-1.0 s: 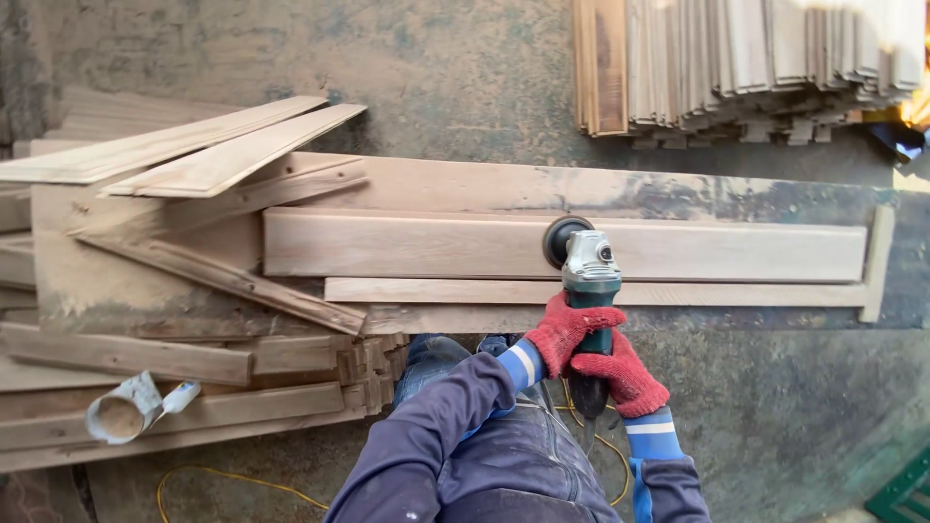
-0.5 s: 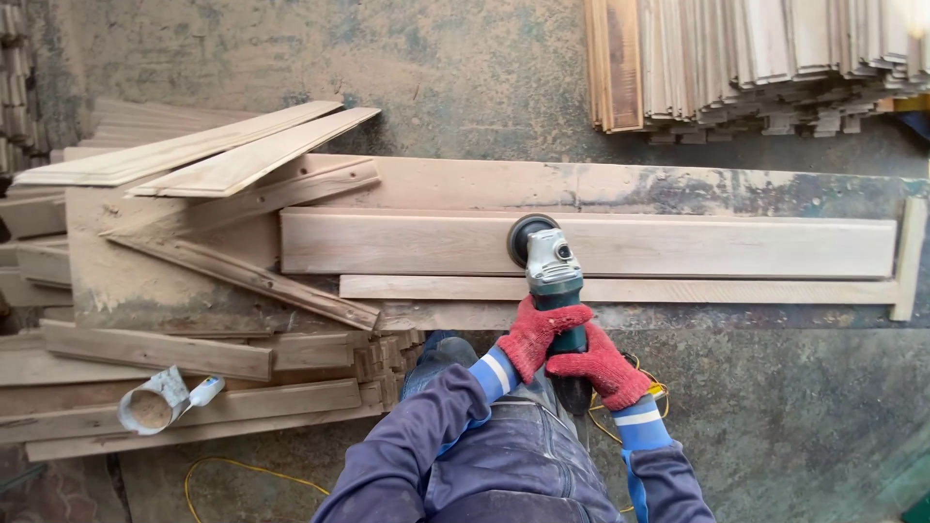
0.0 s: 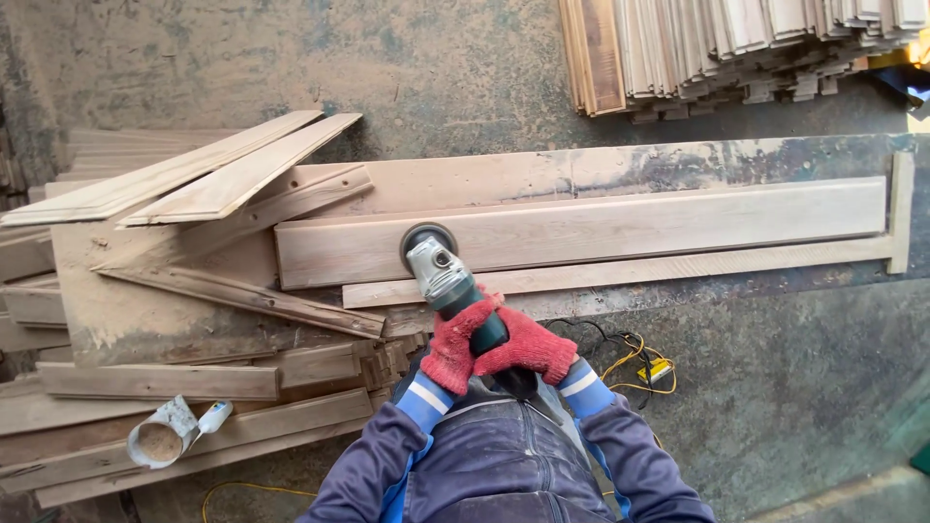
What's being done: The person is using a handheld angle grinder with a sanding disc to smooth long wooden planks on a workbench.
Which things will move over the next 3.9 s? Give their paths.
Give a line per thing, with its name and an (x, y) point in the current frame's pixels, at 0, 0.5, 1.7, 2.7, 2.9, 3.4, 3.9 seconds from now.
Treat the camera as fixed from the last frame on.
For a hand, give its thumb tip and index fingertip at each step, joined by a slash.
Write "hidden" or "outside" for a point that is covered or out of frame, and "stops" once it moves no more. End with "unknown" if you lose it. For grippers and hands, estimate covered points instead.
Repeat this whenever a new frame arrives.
angle grinder with sanding disc: (458, 296) (608, 302) (647, 285) (475, 304) (533, 295) (776, 326) (925, 399)
left hand: (515, 285)/(493, 277) (643, 323)/(618, 307) (681, 302)/(662, 293) (518, 293)/(503, 284) (572, 299)/(559, 287) (847, 368)/(781, 334) outside
right hand: (471, 376)/(473, 327) (578, 371)/(592, 340) (632, 357)/(635, 321) (491, 374)/(486, 329) (543, 369)/(540, 329) (716, 386)/(734, 356) (815, 461)/(826, 400)

